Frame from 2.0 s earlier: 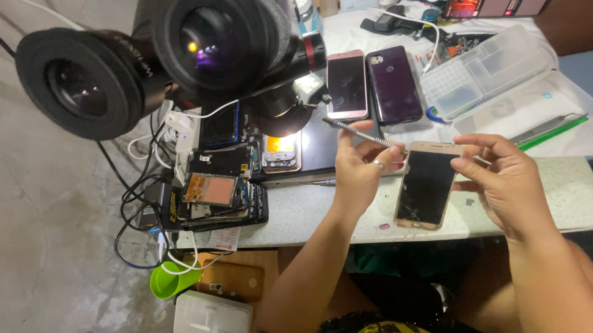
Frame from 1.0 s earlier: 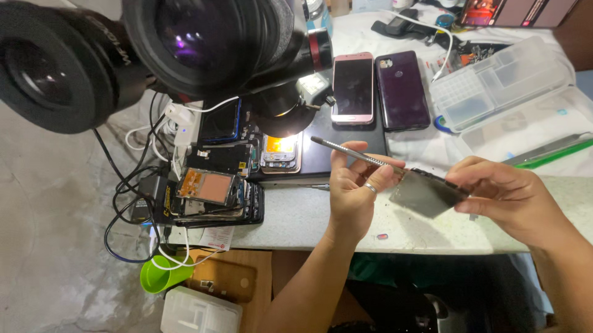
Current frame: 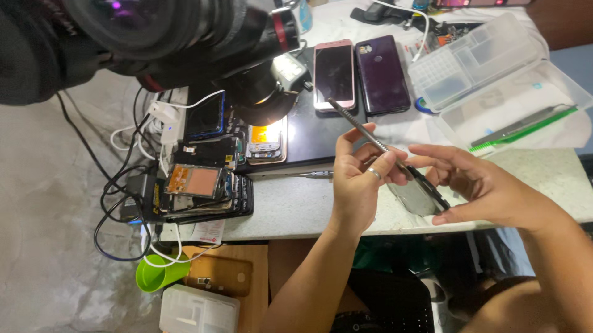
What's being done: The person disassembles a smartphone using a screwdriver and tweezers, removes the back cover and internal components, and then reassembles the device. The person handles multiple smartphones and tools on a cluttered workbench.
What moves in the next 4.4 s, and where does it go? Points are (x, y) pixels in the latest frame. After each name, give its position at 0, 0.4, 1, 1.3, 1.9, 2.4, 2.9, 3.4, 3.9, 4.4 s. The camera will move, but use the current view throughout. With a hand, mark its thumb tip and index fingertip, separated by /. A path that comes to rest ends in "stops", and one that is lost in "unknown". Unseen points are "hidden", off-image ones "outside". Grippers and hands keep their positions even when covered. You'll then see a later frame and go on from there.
metal craft knife: (366, 134) (330, 150) (407, 178) (387, 173) (382, 170) (393, 180) (406, 182) (411, 185) (356, 174) (297, 196)
gold Samsung phone screen: (420, 193) (420, 195) (442, 162) (439, 165) (438, 163) (428, 165) (436, 176) (434, 183) (415, 179) (361, 193)
left hand: (388, 153)/(372, 125) (368, 153)/(363, 139) (428, 215)/(403, 169) (420, 215)/(405, 172) (416, 210)/(401, 175) (418, 216)/(400, 175) (418, 231)/(406, 187) (406, 224)/(401, 182) (376, 194)/(373, 180) (324, 210)/(321, 199)
right hand: (436, 224)/(413, 149) (440, 228)/(414, 156) (474, 155)/(458, 112) (483, 156)/(459, 114) (486, 147)/(461, 119) (461, 156)/(451, 113) (473, 168)/(455, 127) (471, 162)/(463, 141) (450, 152)/(447, 127) (415, 138)/(412, 134)

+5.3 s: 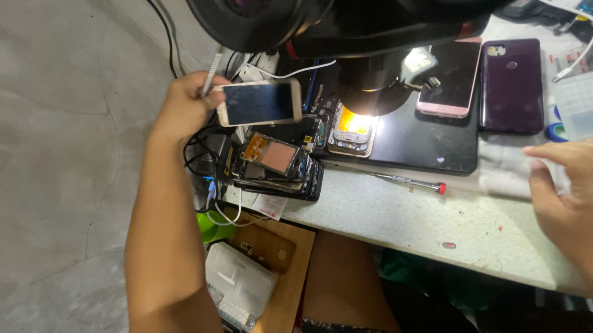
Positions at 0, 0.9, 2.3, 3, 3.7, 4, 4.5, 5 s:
metal craft knife: (212, 74) (303, 140) hidden (400, 235) (393, 185) (393, 187) (407, 216) (376, 176)
gold Samsung phone screen: (258, 103) (292, 120) hidden hidden hidden hidden hidden hidden
black cracked phone screen: hidden hidden (351, 130) (402, 153) (476, 209) (477, 207) (473, 216) (470, 208)
left hand: (235, 85)/(238, 75) (324, 129)/(322, 123) (347, 141)/(329, 140) (375, 191)/(376, 178) (418, 214)/(418, 195) (422, 215)/(422, 193) (419, 220)/(422, 202) (352, 163)/(354, 152)
right hand: (536, 167)/(532, 172) (467, 186)/(459, 178) (457, 213)/(460, 203) (469, 199)/(483, 170) (527, 193)/(514, 182) (529, 193)/(518, 181) (512, 230)/(504, 208) (505, 223)/(505, 204)

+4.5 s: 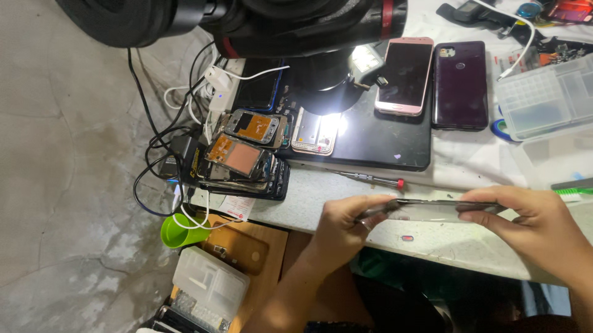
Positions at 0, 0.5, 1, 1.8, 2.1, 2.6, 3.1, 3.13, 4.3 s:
metal craft knife: (374, 212) (346, 173) (333, 170) (289, 190) (309, 190) (363, 182) (335, 194) (327, 192) (271, 151)
black cracked phone screen: (435, 209) (434, 202) (431, 202) (483, 199) (523, 172) (489, 186) (424, 212) (417, 209) (315, 130)
large gold phone screen with frame: (315, 131) (315, 131) (314, 133) (378, 180) (399, 194) (428, 217) (448, 240) (448, 240) (428, 221)
left hand: (385, 215)/(387, 197) (322, 161)/(323, 151) (312, 153)/(310, 162) (330, 190)/(328, 190) (346, 193)/(348, 195) (384, 199)/(383, 181) (370, 212)/(369, 210) (362, 210)/(360, 208) (304, 145)/(298, 150)
right hand: (471, 221)/(464, 200) (464, 214)/(465, 196) (460, 213)/(456, 195) (512, 211)/(502, 194) (535, 176)/(526, 170) (515, 182)/(505, 170) (464, 198)/(452, 175) (468, 196)/(456, 173) (443, 242)/(452, 204)

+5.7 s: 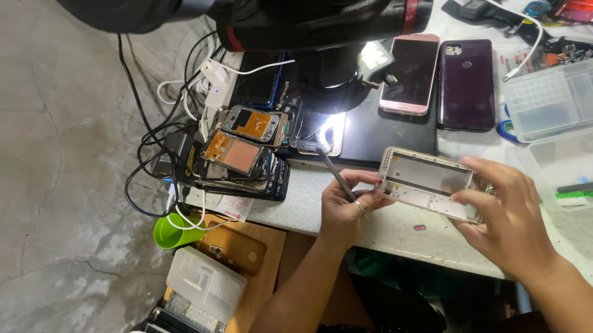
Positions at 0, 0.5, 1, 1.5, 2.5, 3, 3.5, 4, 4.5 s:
metal craft knife: (339, 179) (329, 177) (324, 178) (328, 180) (356, 197) (382, 213) (388, 231) (396, 232) (398, 226)
large gold phone screen with frame: (434, 185) (429, 180) (423, 183) (426, 182) (446, 196) (459, 195) (465, 207) (469, 219) (470, 215)
left hand: (378, 192)/(375, 182) (368, 190)/(363, 182) (364, 190)/(358, 183) (368, 189)/(367, 186) (389, 201)/(392, 194) (405, 215)/(408, 198) (402, 223)/(412, 217) (393, 233)/(413, 225) (394, 228)/(411, 220)
right hand: (447, 216)/(457, 193) (462, 216)/(479, 149) (473, 219)/(469, 157) (475, 218)/(468, 160) (491, 202)/(490, 191) (493, 184)/(494, 192) (484, 226)/(517, 166) (488, 238)/(529, 185) (486, 233)/(527, 186)

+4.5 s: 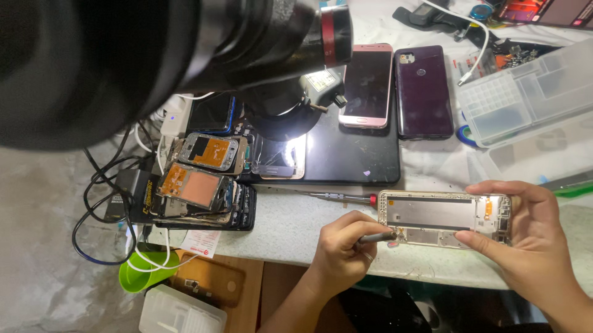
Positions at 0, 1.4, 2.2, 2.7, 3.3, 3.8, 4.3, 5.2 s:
metal craft knife: (376, 238) (360, 231) (306, 230) (345, 260) (359, 274) (364, 279) (382, 284) (371, 277)
large gold phone screen with frame: (445, 219) (433, 226) (412, 214) stops
left hand: (373, 240)/(388, 231) (379, 232)/(376, 219) (302, 225)/(336, 216) (388, 233)/(384, 221) (390, 232)/(394, 231) (394, 234)/(401, 231) (409, 237)/(418, 235) (395, 239)/(405, 238)
right hand: (462, 235)/(494, 185) (471, 236)/(459, 208) (434, 213)/(427, 206) (428, 209)/(425, 206) stops

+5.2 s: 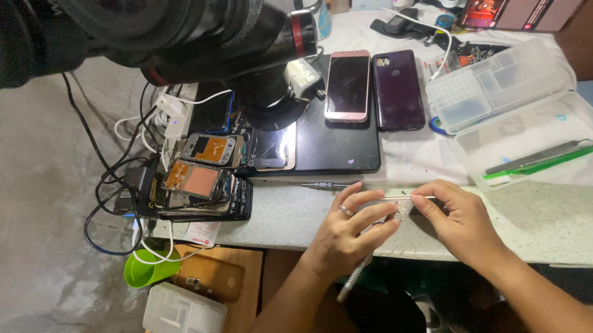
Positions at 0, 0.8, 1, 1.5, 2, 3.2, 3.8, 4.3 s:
metal craft knife: (362, 264) (368, 277) (372, 276) hidden hidden (331, 250) (316, 223) (314, 222)
large gold phone screen with frame: (400, 203) (410, 213) (410, 217) (419, 231) (413, 223) (412, 174) (421, 159) (398, 177)
left hand: (383, 227)/(392, 225) (399, 239)/(398, 239) (397, 246)/(396, 244) (408, 258)/(405, 262) (404, 248)/(399, 251) (369, 225)/(362, 210) (356, 197)/(353, 186) (367, 212)/(362, 206)
right hand: (415, 200)/(415, 197) (483, 143)/(482, 117) (482, 66)/(491, 34) (330, 251)/(316, 230) (441, 127)/(453, 97) (431, 178)/(427, 169) (420, 190)/(427, 160) (388, 204)/(395, 176)

